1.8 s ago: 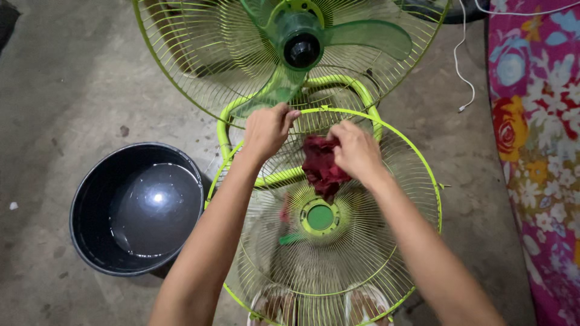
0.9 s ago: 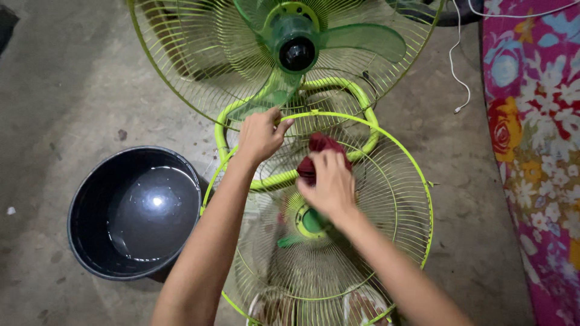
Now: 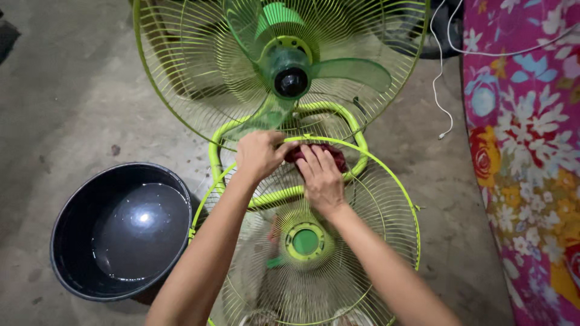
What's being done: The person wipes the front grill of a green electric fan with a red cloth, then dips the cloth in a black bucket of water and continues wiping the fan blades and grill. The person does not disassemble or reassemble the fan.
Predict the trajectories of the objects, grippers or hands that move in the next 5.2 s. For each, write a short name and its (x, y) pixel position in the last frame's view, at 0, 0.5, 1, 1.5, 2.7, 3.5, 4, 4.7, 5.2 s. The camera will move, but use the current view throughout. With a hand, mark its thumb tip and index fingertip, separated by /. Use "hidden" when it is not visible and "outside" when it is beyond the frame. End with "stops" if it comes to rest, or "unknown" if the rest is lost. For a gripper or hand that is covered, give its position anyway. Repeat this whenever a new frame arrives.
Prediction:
red cloth: (317, 157) (311, 212) (299, 165) (322, 154) (296, 163) (317, 161) (335, 169) (330, 182) (317, 220)
lime green front fan grill: (305, 241) (306, 239) (306, 242) (315, 242) (320, 238) (319, 236) (318, 237) (318, 236) (312, 238)
left hand: (297, 144)/(286, 140) (297, 142)/(278, 146) (298, 145)/(278, 150) (296, 146)/(276, 152) (282, 136)/(277, 150) (291, 144)/(271, 151) (289, 145)/(270, 152) (287, 144)/(268, 152) (282, 145)/(264, 152)
right hand: (310, 172)/(302, 160) (306, 224)/(295, 210) (315, 182)/(306, 168) (335, 166)/(325, 154) (313, 170)/(301, 160) (327, 168)/(322, 155) (339, 173)/(336, 168) (328, 188)/(330, 180) (328, 215)/(323, 209)

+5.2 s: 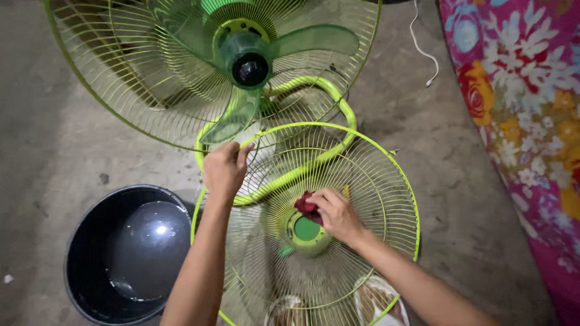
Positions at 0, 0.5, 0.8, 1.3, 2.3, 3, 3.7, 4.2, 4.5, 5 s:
red cloth: (309, 207) (303, 135) (285, 145) (299, 182) (305, 201) (294, 140) (306, 199) (282, 159) (302, 194) (284, 168)
lime green front fan grill: (306, 227) (318, 221) (310, 228) (313, 223) (314, 225) (313, 223) (312, 229) stops
left hand: (253, 143)/(237, 155) (214, 186)/(206, 209) (225, 162)/(204, 148) (263, 135)/(251, 148) (257, 135)/(257, 145) (256, 136)/(257, 143) (255, 138)/(256, 148) (255, 142)/(253, 151) (252, 140)/(255, 147) (260, 145)/(253, 151)
right hand: (319, 200)/(312, 195) (310, 142)/(305, 130) (295, 150)/(287, 138) (306, 186)/(290, 179) (312, 196)/(301, 194) (297, 141)/(289, 135) (305, 195)/(294, 189) (293, 168)/(280, 158) (305, 209)/(290, 200) (297, 177)/(287, 170)

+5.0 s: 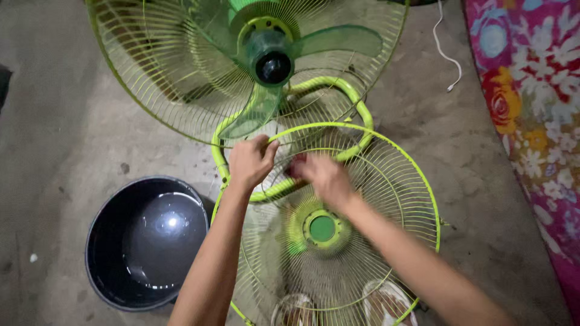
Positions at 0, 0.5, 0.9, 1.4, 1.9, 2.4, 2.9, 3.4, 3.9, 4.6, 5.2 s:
red cloth: (299, 166) (350, 137) (314, 136) (314, 148) (322, 199) (295, 150) (317, 194) (307, 198) (300, 143) (301, 142) (294, 144)
left hand: (278, 141)/(270, 147) (250, 142)/(247, 149) (240, 173)/(232, 177) (274, 135)/(268, 145) (276, 140)/(266, 146) (271, 143)/(263, 146) (273, 139)/(264, 149) (270, 142)/(265, 147) (266, 140)/(265, 145) (267, 142)/(263, 148) (266, 141)/(261, 150)
right hand: (311, 175)/(302, 168) (364, 152)/(348, 136) (328, 139)/(315, 131) (316, 158)/(293, 144) (327, 215)/(309, 203) (305, 156)/(290, 157) (316, 197)/(302, 193) (316, 194)/(305, 192) (304, 151)/(291, 145) (311, 151)/(294, 141) (309, 150)/(297, 143)

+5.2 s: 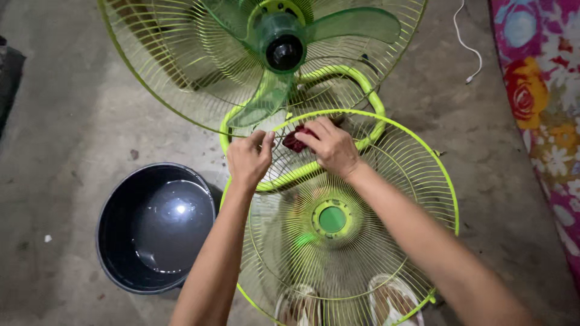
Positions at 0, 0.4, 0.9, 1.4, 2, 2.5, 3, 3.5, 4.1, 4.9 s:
red cloth: (300, 139) (317, 181) (365, 154) (300, 149) (292, 177) (324, 200) (322, 203) (348, 131) (335, 130) (332, 135)
left hand: (272, 134)/(267, 143) (271, 135)/(266, 144) (271, 135)/(265, 141) (266, 135)/(265, 141) (268, 134)/(264, 143) (269, 135)/(266, 140) (275, 134)/(262, 142) (237, 160)/(236, 168) (285, 121)/(281, 124) (279, 126)/(279, 127)
right hand: (315, 145)/(303, 138) (323, 184)/(309, 178) (373, 164)/(367, 145) (301, 163)/(292, 155) (291, 189)/(284, 183) (337, 201)/(322, 193) (329, 199)/(314, 191) (353, 130)/(340, 116) (340, 140)/(333, 124) (329, 145)/(323, 133)

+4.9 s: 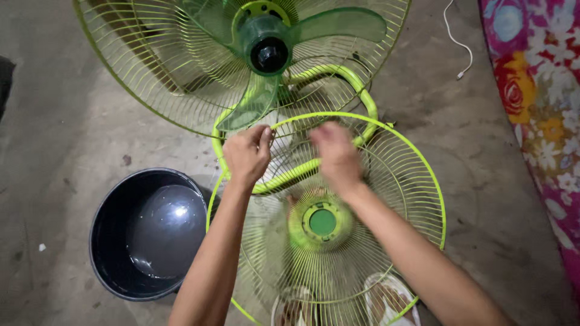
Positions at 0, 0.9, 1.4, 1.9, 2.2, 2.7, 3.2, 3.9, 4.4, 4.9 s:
red cloth: (323, 138) (357, 151) (335, 139) (333, 137) (341, 140) (320, 148) (296, 147) (368, 160) (282, 131) (307, 188)
left hand: (268, 132)/(269, 133) (271, 136)/(267, 130) (270, 138)/(265, 132) (266, 137)/(264, 133) (271, 136)/(268, 132) (283, 128)/(280, 124) (280, 130)/(279, 126) (265, 140)/(262, 137) (242, 149)/(234, 148) (245, 145)/(239, 149)
right hand: (321, 148)/(313, 137) (345, 161)/(362, 142) (336, 143)/(339, 137) (331, 145)/(332, 140) (340, 145)/(343, 143) (329, 156)/(320, 146) (302, 153)/(299, 147) (381, 169)/(368, 158) (299, 140)/(282, 135) (319, 189)/(298, 188)

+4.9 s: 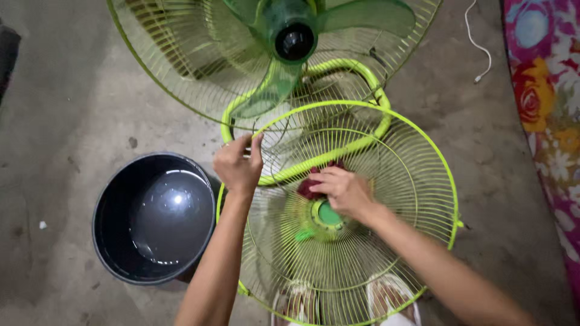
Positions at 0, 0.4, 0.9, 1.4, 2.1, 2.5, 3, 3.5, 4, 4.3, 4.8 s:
red cloth: (317, 183) (301, 168) (343, 161) (359, 151) (388, 204) (334, 116) (324, 144) (313, 133) (312, 180) (324, 124) (319, 116)
lime green front fan grill: (330, 212) (329, 210) (350, 216) (362, 220) (358, 223) (347, 225) (338, 224) (340, 218) (334, 210) (332, 208) (338, 207)
left hand: (259, 134)/(252, 138) (257, 134)/(257, 136) (274, 136)/(267, 133) (290, 135)/(284, 132) (287, 138)/(282, 134) (275, 143)/(270, 139) (266, 148)/(261, 146) (264, 138)/(260, 137) (262, 133)/(256, 131) (258, 135)/(253, 132) (257, 136)/(253, 136)
right hand: (329, 185)/(308, 182) (315, 179)/(295, 168) (344, 153)/(333, 137) (380, 134)/(361, 132) (357, 206)/(381, 200) (336, 99)/(346, 102) (315, 154)/(308, 139) (304, 144)/(295, 133) (314, 174)/(309, 174) (335, 136)/(328, 126) (332, 123)/(325, 118)

